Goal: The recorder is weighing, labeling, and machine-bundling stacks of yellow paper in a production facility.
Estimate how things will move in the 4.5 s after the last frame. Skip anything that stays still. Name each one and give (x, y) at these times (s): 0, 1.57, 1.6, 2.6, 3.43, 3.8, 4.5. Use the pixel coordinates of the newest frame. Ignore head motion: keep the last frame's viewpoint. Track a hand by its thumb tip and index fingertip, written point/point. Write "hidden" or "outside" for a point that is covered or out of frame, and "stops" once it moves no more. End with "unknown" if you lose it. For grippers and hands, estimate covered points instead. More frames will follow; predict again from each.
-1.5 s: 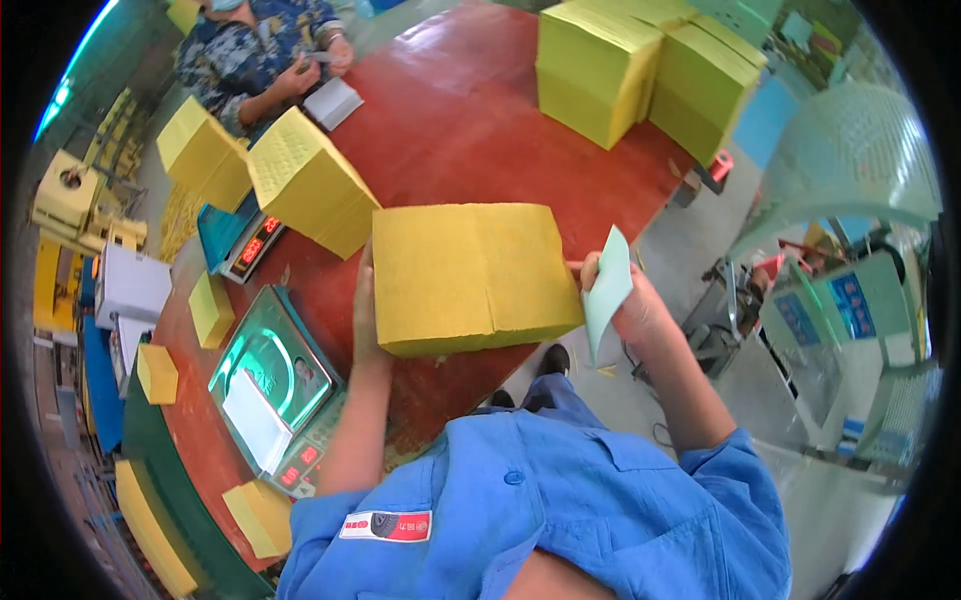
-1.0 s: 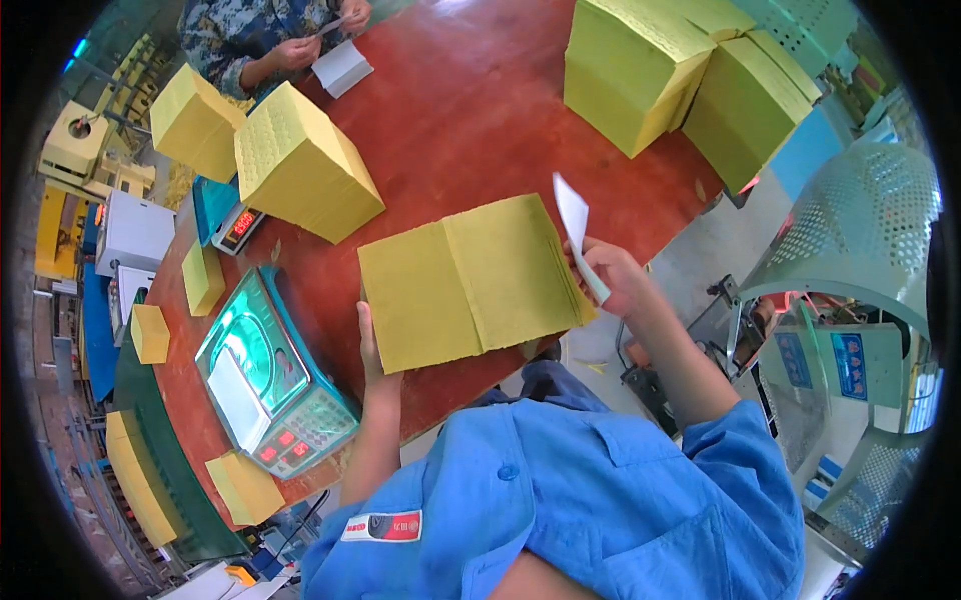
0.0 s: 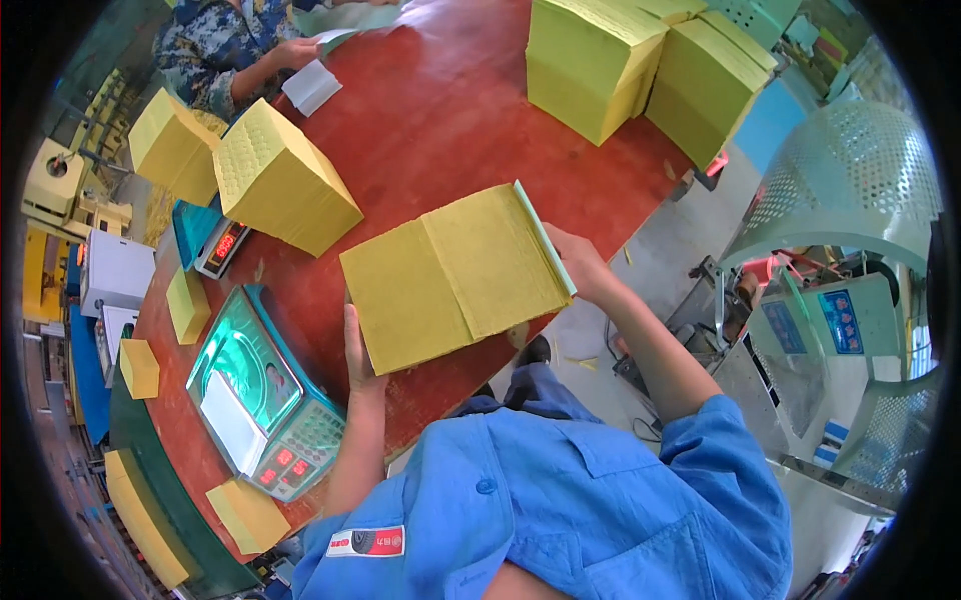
stack of yellow paper: (453, 279) (461, 276) (460, 277) (448, 250) (630, 424) (711, 488) (750, 468)
white paper sheet: (547, 240) (558, 238) (561, 241) hidden (700, 435) hidden hidden
left hand: (344, 310)/(371, 285) (354, 295)/(384, 284) (357, 292)/(388, 281) (413, 342)/(375, 290) (567, 417)/(571, 391) (704, 477)/(702, 455) (740, 424)/(724, 421)
right hand: (528, 258)/(525, 225) (543, 239)/(529, 243) (537, 245)/(527, 249) (546, 230)/(531, 205) (679, 453)/(690, 423) (735, 508)/(734, 492) (776, 491)/(775, 474)

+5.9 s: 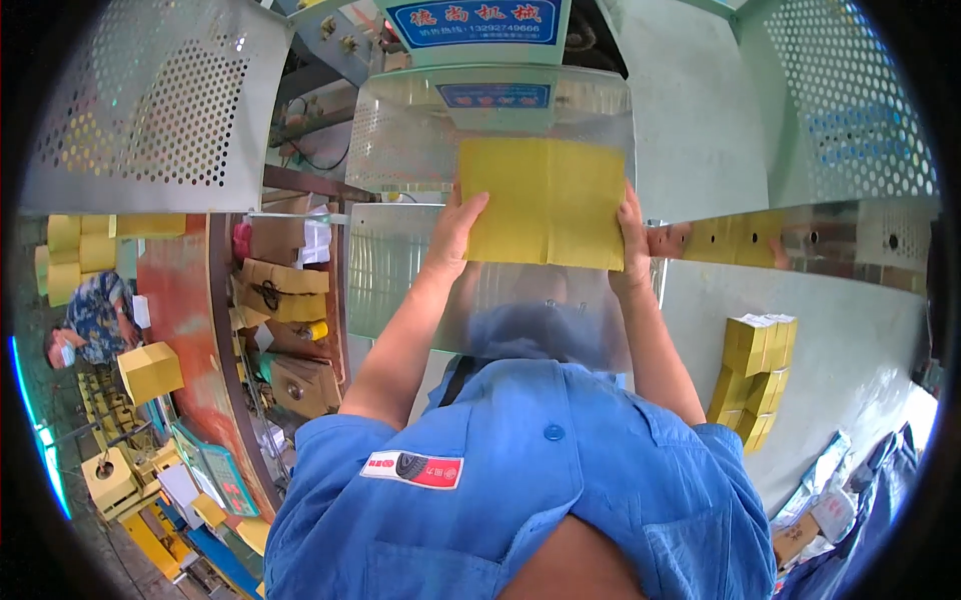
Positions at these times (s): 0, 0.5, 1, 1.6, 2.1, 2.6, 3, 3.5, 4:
stack of yellow paper: (544, 202) (551, 200) (549, 196) (509, 260) (504, 264) (512, 263) (484, 286) (483, 292) (644, 456)
left hand: (482, 196)/(483, 174) (488, 182)/(500, 184) (481, 177)/(507, 175) (415, 274)/(428, 266) (419, 275)/(425, 278) (428, 256)/(448, 253) (404, 270)/(425, 263) (415, 301)/(429, 277) (675, 444)/(693, 413)
right hand: (623, 205)/(611, 174) (628, 197)/(608, 187) (634, 197)/(612, 186) (603, 260)/(593, 254) (590, 257)/(577, 246) (590, 244)/(575, 248) (575, 265)/(569, 258) (567, 288)/(554, 277) (650, 456)/(645, 441)

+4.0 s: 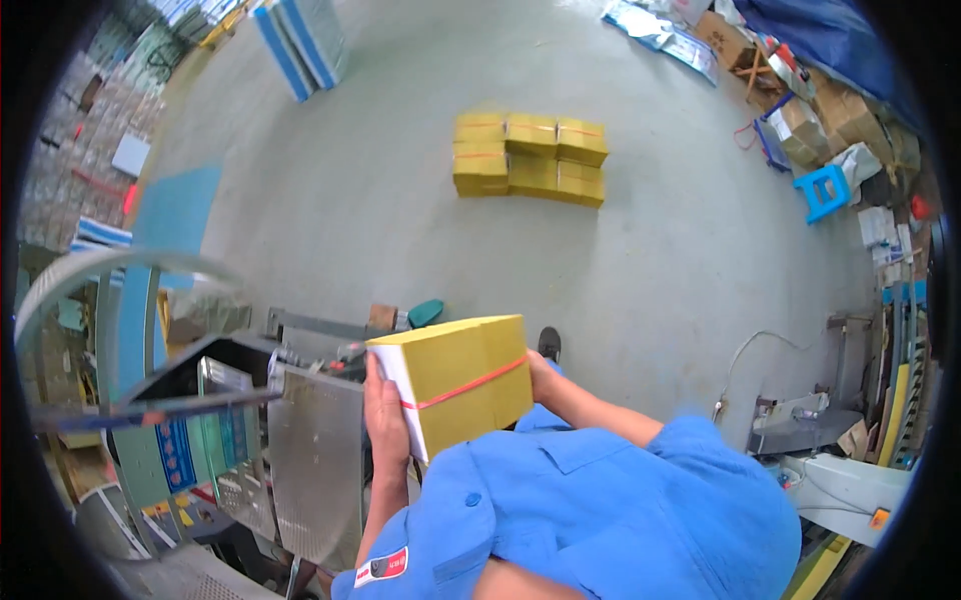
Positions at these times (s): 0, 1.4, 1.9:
stack of yellow paper: (455, 382) (535, 164) (533, 163)
left hand: (386, 383)/(373, 354) (520, 153)/(507, 164) (527, 171)/(513, 166)
right hand: (504, 344)/(485, 351) (569, 164)/(562, 170) (555, 174)/(559, 177)

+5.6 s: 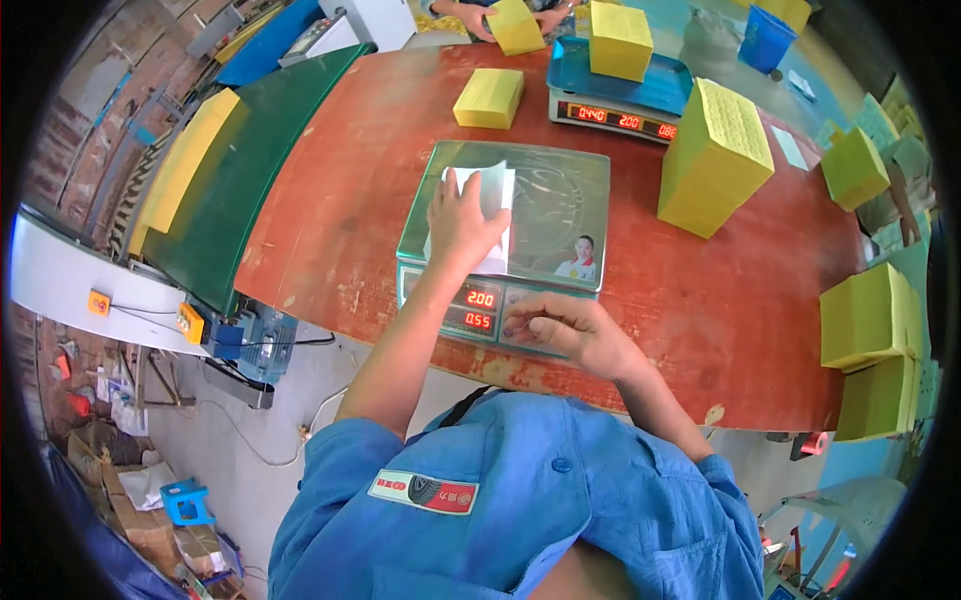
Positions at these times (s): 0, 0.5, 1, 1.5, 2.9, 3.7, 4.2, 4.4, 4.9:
white paper sheet: (486, 202) (468, 201) (485, 202) (475, 186) (725, 120) (703, 116) (709, 118) (705, 119) (747, 127)
white paper sheet: hidden hidden hidden (496, 189) (737, 291) (735, 296) (736, 297) (735, 300) (765, 268)
left hand: (504, 215)/(472, 173) (467, 207)/(463, 207) (477, 213)/(479, 197) (498, 210)/(483, 209) (684, 88)/(681, 93) (662, 93)/(649, 99) (667, 97)/(651, 100) (665, 100)/(649, 96) (725, 103)/(731, 79)
right hand: (534, 325)/(513, 316) (521, 226)/(510, 215) (523, 214)/(520, 204) (511, 205)/(497, 193) (757, 306)/(757, 310) (754, 308)/(753, 312) (754, 310)/(753, 312) (752, 311)/(752, 312) (758, 233)/(746, 233)

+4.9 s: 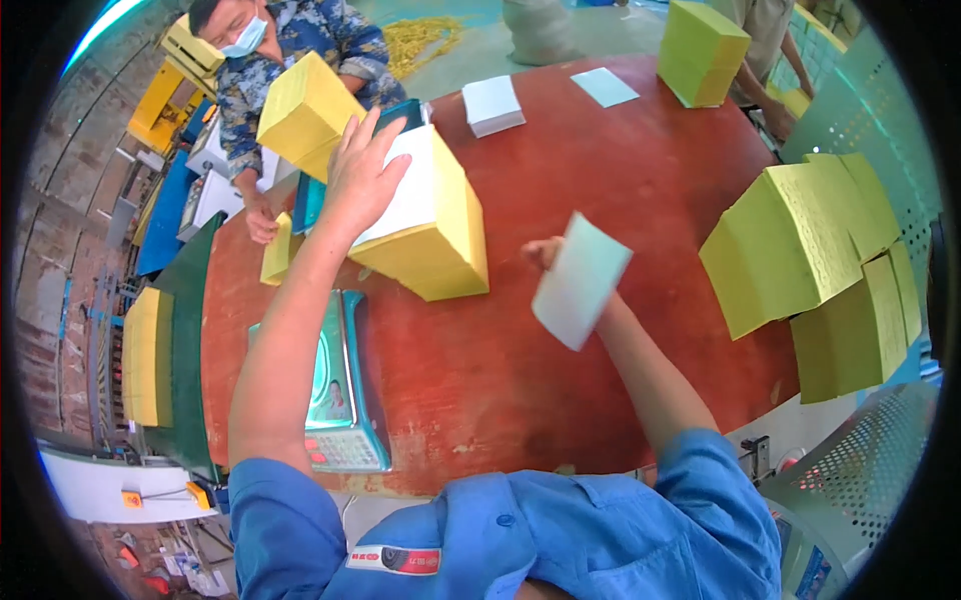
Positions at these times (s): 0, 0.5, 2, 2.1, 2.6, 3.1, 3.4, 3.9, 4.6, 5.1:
stack of yellow paper: (428, 225) (431, 244) (510, 474) (493, 445) (510, 391) (504, 398) (506, 408) stops
white paper sheet: (402, 187) (406, 221) (449, 454) hidden hidden hidden hidden hidden hidden hidden
white paper sheet: (581, 280) (481, 235) (565, 540) (594, 503) (657, 424) (606, 396) (602, 404) (605, 416) (609, 414) (604, 380)
left hand: (397, 160)/(394, 122) (415, 200)/(411, 167) (454, 460)/(485, 401) (405, 394)/(443, 359) (400, 387)/(440, 376) (397, 400)/(421, 374) (401, 401)/(431, 384) (405, 399)/(434, 379) (403, 400)/(434, 382) (397, 400)/(431, 390)
right hand: (550, 248)/(537, 256) (468, 209)/(463, 212) (570, 513)/(563, 516) (591, 498)/(591, 495) (635, 419)/(628, 420) (616, 415)/(624, 368) (606, 412)/(609, 378) (608, 414)/(596, 384) (614, 422)/(605, 408) (610, 409)/(603, 401)

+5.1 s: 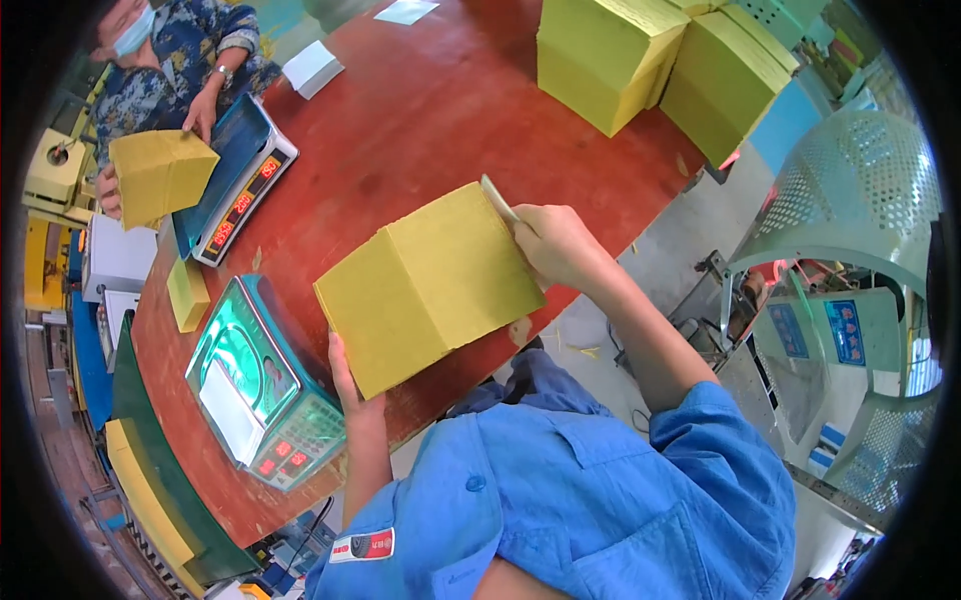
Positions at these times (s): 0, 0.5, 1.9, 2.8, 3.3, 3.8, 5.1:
stack of yellow paper: (429, 288) (427, 288) (433, 289) (431, 291) (413, 242) (414, 237) (405, 268)
white paper sheet: (503, 207) (538, 267) hidden hidden hidden hidden hidden
left hand: (328, 337)/(355, 312) (328, 337)/(356, 306) (335, 329)/(356, 301) (342, 321)/(365, 310) (346, 321)/(347, 295) (350, 328)/(351, 301) (323, 335)/(346, 316)
right hand: (523, 227)/(516, 230) (516, 229)/(506, 230) (516, 228)/(506, 225) (514, 227)/(495, 223) (480, 176)/(467, 163) (487, 168)/(468, 162) (482, 200)/(468, 201)

